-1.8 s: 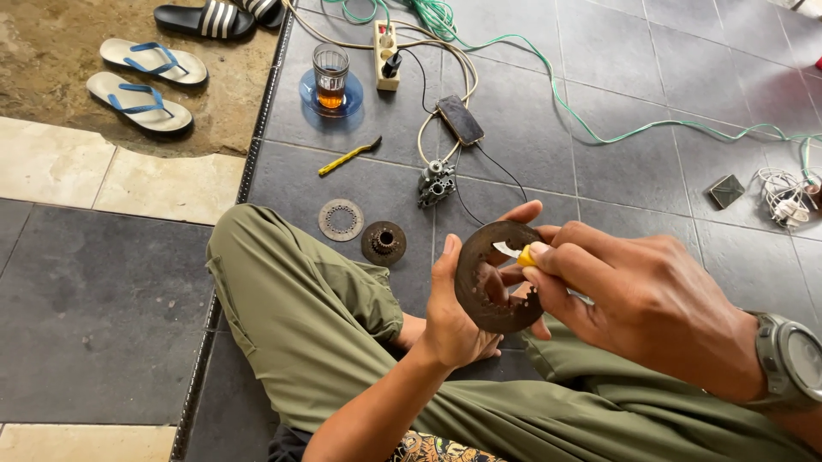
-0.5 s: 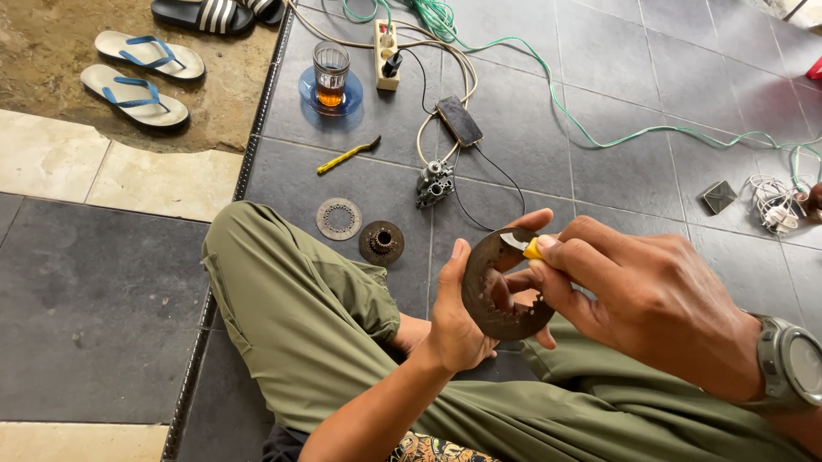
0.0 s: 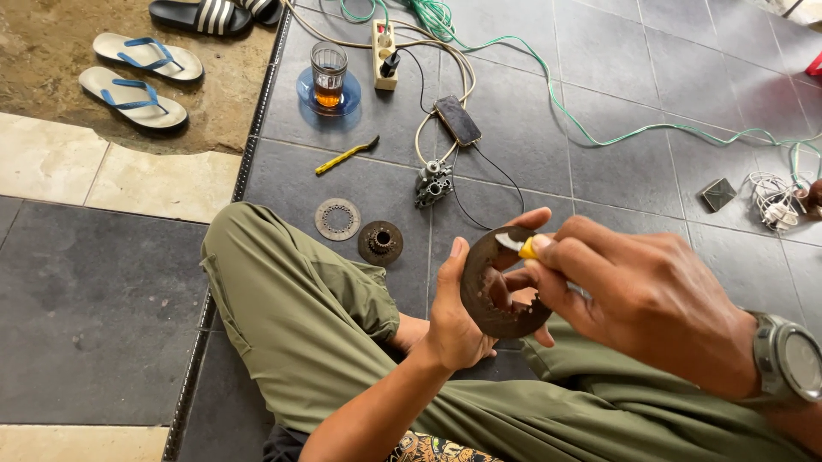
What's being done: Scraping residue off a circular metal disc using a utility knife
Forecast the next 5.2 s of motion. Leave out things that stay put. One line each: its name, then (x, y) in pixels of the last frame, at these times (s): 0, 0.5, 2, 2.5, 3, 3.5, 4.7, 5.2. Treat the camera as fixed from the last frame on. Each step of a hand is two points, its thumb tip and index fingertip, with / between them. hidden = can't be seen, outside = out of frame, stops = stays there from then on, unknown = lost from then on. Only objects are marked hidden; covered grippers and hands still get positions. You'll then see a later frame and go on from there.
yellow and grey utility knife: (530, 249) (527, 262) (523, 254) (520, 261) (516, 265) stops
right hand: (547, 270)/(554, 259) (550, 286)/(549, 267) (543, 272)/(545, 261) (541, 282)/(547, 269) (536, 285)/(540, 273) stops

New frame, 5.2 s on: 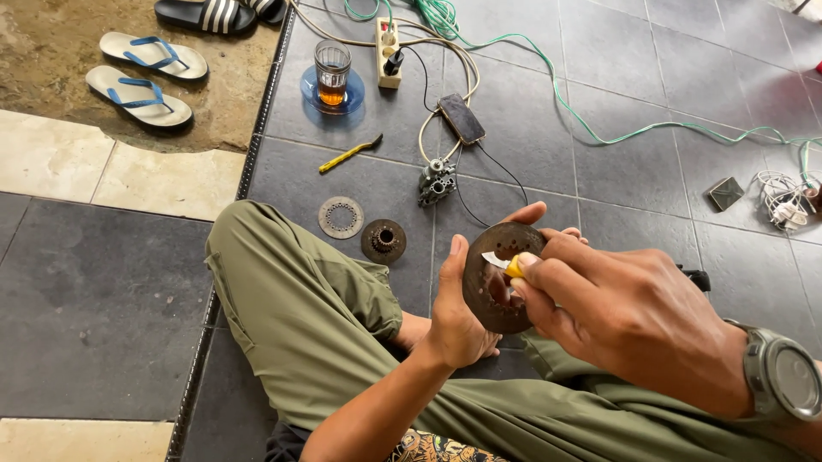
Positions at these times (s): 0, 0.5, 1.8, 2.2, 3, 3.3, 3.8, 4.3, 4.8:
large brown toothed metal disc: (509, 278) (509, 279) (511, 286) (522, 295) (523, 268) (521, 256) (531, 251) (541, 266) (537, 271)
yellow and grey utility knife: (516, 267) (521, 268) (598, 260) (628, 250) (642, 234) (644, 232) (740, 240) outside outside
left hand: (461, 235)/(541, 209) (461, 235)/(541, 210) (458, 236)/(539, 210) (469, 266)/(522, 203) (429, 218)/(491, 182) (451, 204)/(479, 196) (482, 231)/(518, 239) (519, 302)/(536, 250) (501, 265)/(525, 251)
right hand: (539, 286)/(538, 273) (545, 289)/(546, 275) (563, 270)/(588, 251) (562, 268)/(568, 251) (558, 248)/(564, 260) (554, 240)/(561, 251) (557, 226)/(561, 232) (556, 229)/(566, 231) (565, 238)/(584, 241)

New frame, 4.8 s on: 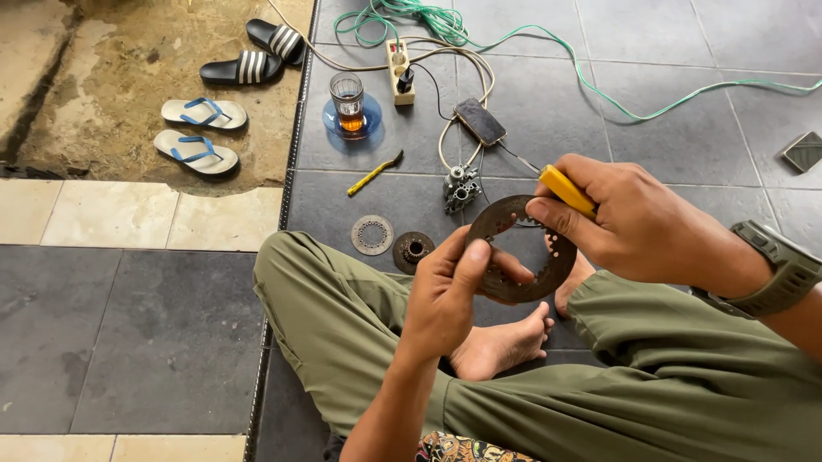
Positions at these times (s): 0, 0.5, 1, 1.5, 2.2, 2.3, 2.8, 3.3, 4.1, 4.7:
large brown toothed metal disc: (520, 249) (600, 317) (515, 304) (518, 218) (534, 233) (521, 232) (517, 212) (495, 210) (471, 220) (468, 221)
yellow and grey utility knife: (570, 194) (709, 275) (692, 247) (548, 236) (563, 139) stops
yellow-handled wire brush: (374, 173) (374, 173) (374, 173) (374, 173) (541, 200) (521, 204) (568, 164) (518, 183) (483, 214) (477, 220)
left hand: (482, 248)/(508, 232) (551, 289)/(588, 294) (460, 277)/(504, 255) (474, 188)/(514, 186) (507, 208)/(536, 199) (493, 209)/(522, 199) (492, 191)/(520, 181) (470, 188)/(496, 178) (459, 198)/(479, 203) (458, 201)/(478, 210)
right hand: (541, 214)/(562, 213) (624, 287)/(655, 283) (626, 261)/(611, 255) (530, 247)/(537, 235) (509, 211)/(519, 215) (497, 209)/(505, 213) (564, 185)/(565, 161) (527, 180)/(524, 175) (493, 196)/(498, 205) (488, 198)/(499, 205)

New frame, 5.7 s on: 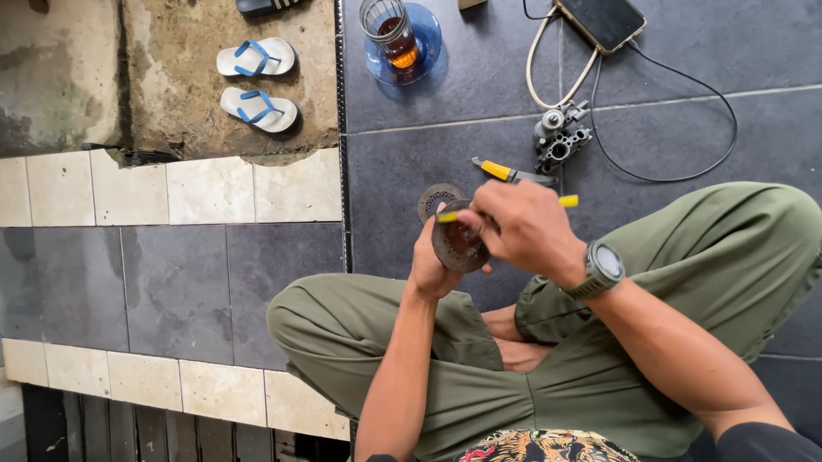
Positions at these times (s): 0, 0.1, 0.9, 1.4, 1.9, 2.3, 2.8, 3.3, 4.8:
large brown toothed metal disc: (461, 236) (456, 235) (469, 250) (469, 267) (469, 267) (471, 273) (474, 277) (471, 273) (464, 269)
yellow-handled wire brush: (503, 210) (494, 232) (513, 205) (490, 239) (485, 246) (478, 244) (477, 245) (480, 247) (534, 222)
left hand: (437, 205)/(471, 218) (436, 205)/(480, 191) (439, 224)/(481, 219) (447, 245)/(476, 235) (444, 244)/(475, 231) (449, 251)/(475, 232) (451, 252)/(483, 235) (445, 250)/(483, 234) (422, 246)/(473, 228)
right hand: (461, 219)/(484, 218) (453, 243)/(473, 239) (488, 208)/(488, 198) (474, 243)/(470, 238) (470, 244)/(472, 240) (474, 249)/(483, 251) (480, 250)/(484, 253) (482, 254)/(486, 257) (515, 219)/(515, 211)

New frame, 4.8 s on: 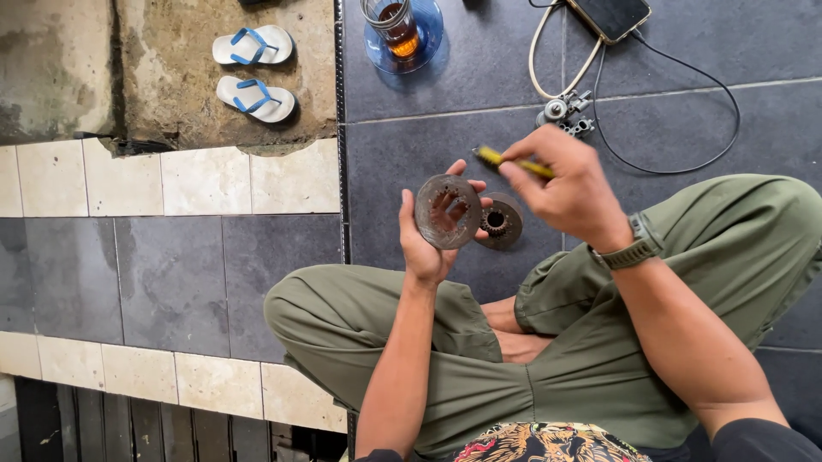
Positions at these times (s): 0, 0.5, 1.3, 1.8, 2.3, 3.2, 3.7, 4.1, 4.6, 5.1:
large brown toothed metal disc: (448, 212) (457, 214) (460, 217) (466, 222) (463, 219) (469, 225) (464, 219) (470, 218) stops
yellow-handled wire brush: (527, 166) (519, 181) (515, 169) (516, 169) (512, 167) (510, 166) (508, 161) (519, 156) (506, 163) (515, 159)
left hand: (401, 189)/(458, 163) (427, 189)/(470, 169) (419, 189)/(474, 174) (430, 193)/(481, 185) (418, 190)/(478, 182) (440, 197)/(479, 189) (436, 189)/(480, 183) (446, 191)/(488, 187) (450, 191)/(489, 186) (441, 193)/(488, 189)
right hand: (505, 163)/(505, 153) (489, 190)/(489, 184) (491, 181)/(489, 187) (493, 182)/(496, 190) (486, 183)/(492, 191) (487, 184)/(487, 193) (487, 180)/(490, 187) (496, 172)/(494, 180) (484, 181)/(478, 189) (498, 177)/(489, 184)

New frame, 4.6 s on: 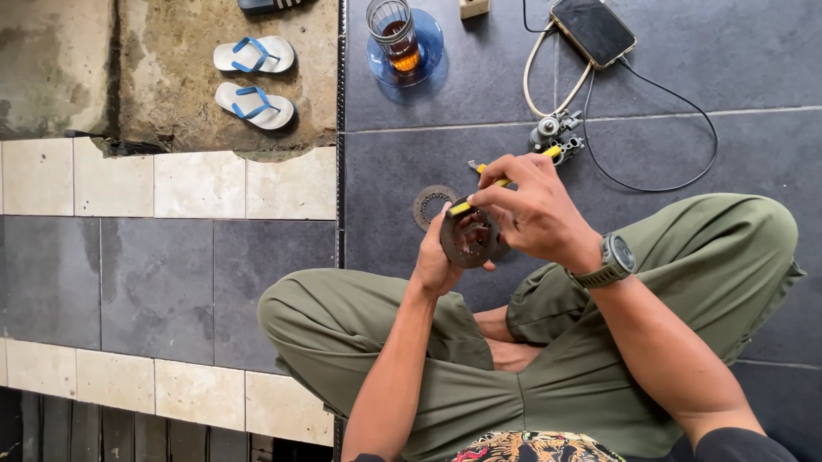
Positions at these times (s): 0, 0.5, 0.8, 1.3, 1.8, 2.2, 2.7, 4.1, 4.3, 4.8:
large brown toothed metal disc: (469, 234) (466, 237) (465, 237) (467, 235) (464, 236) (466, 239) (467, 239) (456, 232) stops
yellow-handled wire brush: (503, 182) (512, 179) (509, 179) (503, 184) (508, 180) (508, 185) (506, 187) (498, 229) (497, 222) (502, 237)
left hand: (447, 206)/(485, 203) (438, 207)/(484, 206) (438, 205)/(484, 206) (443, 204)/(487, 206) (435, 206)/(482, 206) (439, 206)/(486, 209) (442, 208)/(486, 207) (425, 205)/(470, 217) (425, 205)/(472, 224) (405, 203)/(475, 188)
right hand: (482, 198)/(476, 205) (495, 195)/(486, 201) (492, 194)/(484, 201) (483, 201)/(475, 207) (490, 196)/(481, 200) (489, 201)/(480, 205) (489, 203)/(476, 207) (467, 238)/(469, 244) (466, 230)/(475, 236) (468, 247)/(481, 252)

